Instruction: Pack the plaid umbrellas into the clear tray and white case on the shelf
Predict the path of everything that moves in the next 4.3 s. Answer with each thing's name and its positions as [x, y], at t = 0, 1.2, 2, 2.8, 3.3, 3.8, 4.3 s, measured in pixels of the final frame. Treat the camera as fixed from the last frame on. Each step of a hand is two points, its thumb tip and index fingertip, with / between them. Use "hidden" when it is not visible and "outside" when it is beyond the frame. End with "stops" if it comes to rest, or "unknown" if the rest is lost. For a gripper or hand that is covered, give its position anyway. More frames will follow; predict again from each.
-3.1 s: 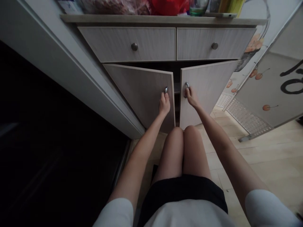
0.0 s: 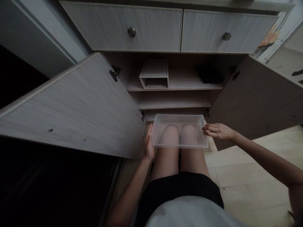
clear plastic tray: [179, 131] [177, 124] stops
blue plaid folded umbrella: hidden [203, 74] [178, 122] [179, 120] [178, 120] stops
navy and white plaid folded umbrella: hidden hidden hidden hidden [208, 75] [196, 88] [176, 127]
left hand: [148, 134]/[151, 125] [155, 134]/[157, 131] [155, 133]/[156, 127] stops
right hand: [209, 133]/[204, 136] [200, 80]/[204, 78] [190, 124]/[183, 118] [199, 91]/[200, 86] [206, 82]/[211, 79] [204, 95]/[203, 94] [191, 127]/[187, 124]

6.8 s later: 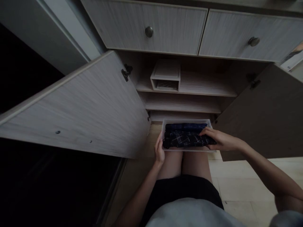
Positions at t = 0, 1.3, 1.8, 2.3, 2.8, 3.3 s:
clear plastic tray: [188, 136] [187, 136] [187, 137] [189, 135] [203, 138] [206, 136]
blue plaid folded umbrella: [187, 127] [186, 127] [186, 127] [189, 126] [205, 127] [207, 125]
navy and white plaid folded umbrella: [185, 134] [186, 136] [186, 135] [188, 134] [204, 135] [204, 133]
dark plaid folded umbrella: [188, 141] [188, 145] [188, 146] [191, 144] [206, 145] [206, 143]
left hand: [161, 138]/[162, 131] [161, 138]/[162, 131] [160, 137]/[162, 130] [156, 129]/[159, 122] [155, 82]/[154, 82] [156, 87]/[154, 87]
right hand: [208, 145]/[199, 137] [207, 133]/[202, 132] [206, 129]/[198, 131] [210, 130]/[201, 131] [224, 135]/[215, 135] [225, 137]/[218, 137]

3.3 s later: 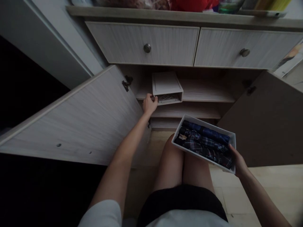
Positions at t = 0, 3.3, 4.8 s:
white plastic case: [167, 88] [184, 139] [186, 139]
left hand: [155, 96]/[154, 96] [205, 161]/[205, 161] unknown
right hand: [225, 144]/[218, 144] [206, 142]/[205, 134] [211, 157]/[216, 145]

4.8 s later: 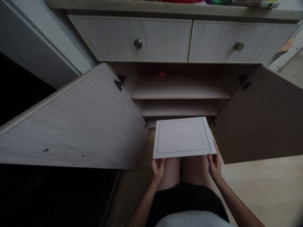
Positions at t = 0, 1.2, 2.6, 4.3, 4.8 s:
right wood-grain cabinet door: [259, 117] [259, 117] [259, 117] [259, 117] [268, 118]
white plastic case: [184, 137] [182, 88] [180, 82] [181, 79] [181, 79]
right hand: [208, 154]/[213, 142] [195, 98]/[200, 87] [186, 86]/[187, 77] unknown

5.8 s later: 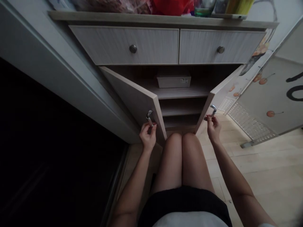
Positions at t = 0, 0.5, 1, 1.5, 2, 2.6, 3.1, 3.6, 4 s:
left wood-grain cabinet door: [138, 106] [147, 101] [145, 97] [143, 96] [145, 98] stops
right wood-grain cabinet door: [218, 98] [208, 97] [206, 95] stops
left hand: [155, 124]/[155, 124] [172, 105]/[171, 108] [175, 97]/[174, 99] [174, 94]/[174, 95] [171, 116]/[170, 112] [164, 115]/[165, 106] [165, 118]/[167, 110] [173, 114]/[175, 118] [173, 90]/[174, 90]
right hand: [208, 116]/[205, 117] [187, 100]/[186, 103] [180, 91]/[181, 96] [180, 89]/[179, 93] [189, 112]/[191, 109] [189, 113]/[191, 100] [189, 114]/[190, 105] [187, 113]/[187, 115] [180, 91]/[181, 88]

